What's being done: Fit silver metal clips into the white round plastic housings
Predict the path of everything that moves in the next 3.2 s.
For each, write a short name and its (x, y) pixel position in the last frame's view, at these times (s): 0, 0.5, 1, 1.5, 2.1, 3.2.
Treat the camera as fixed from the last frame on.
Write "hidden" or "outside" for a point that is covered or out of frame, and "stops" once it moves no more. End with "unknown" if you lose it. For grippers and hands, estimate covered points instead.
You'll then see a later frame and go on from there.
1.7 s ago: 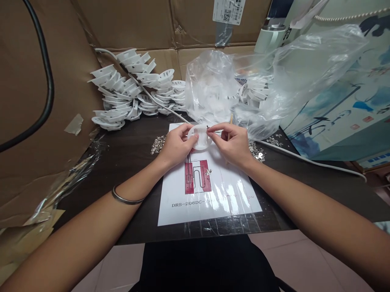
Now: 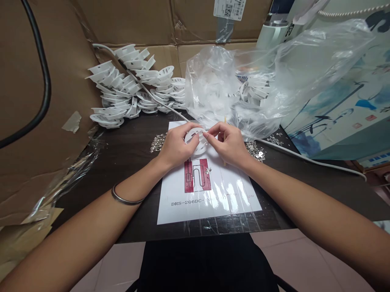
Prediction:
thin wooden stick: (224, 141) (225, 142) (225, 142) (225, 142) (224, 144) (219, 148)

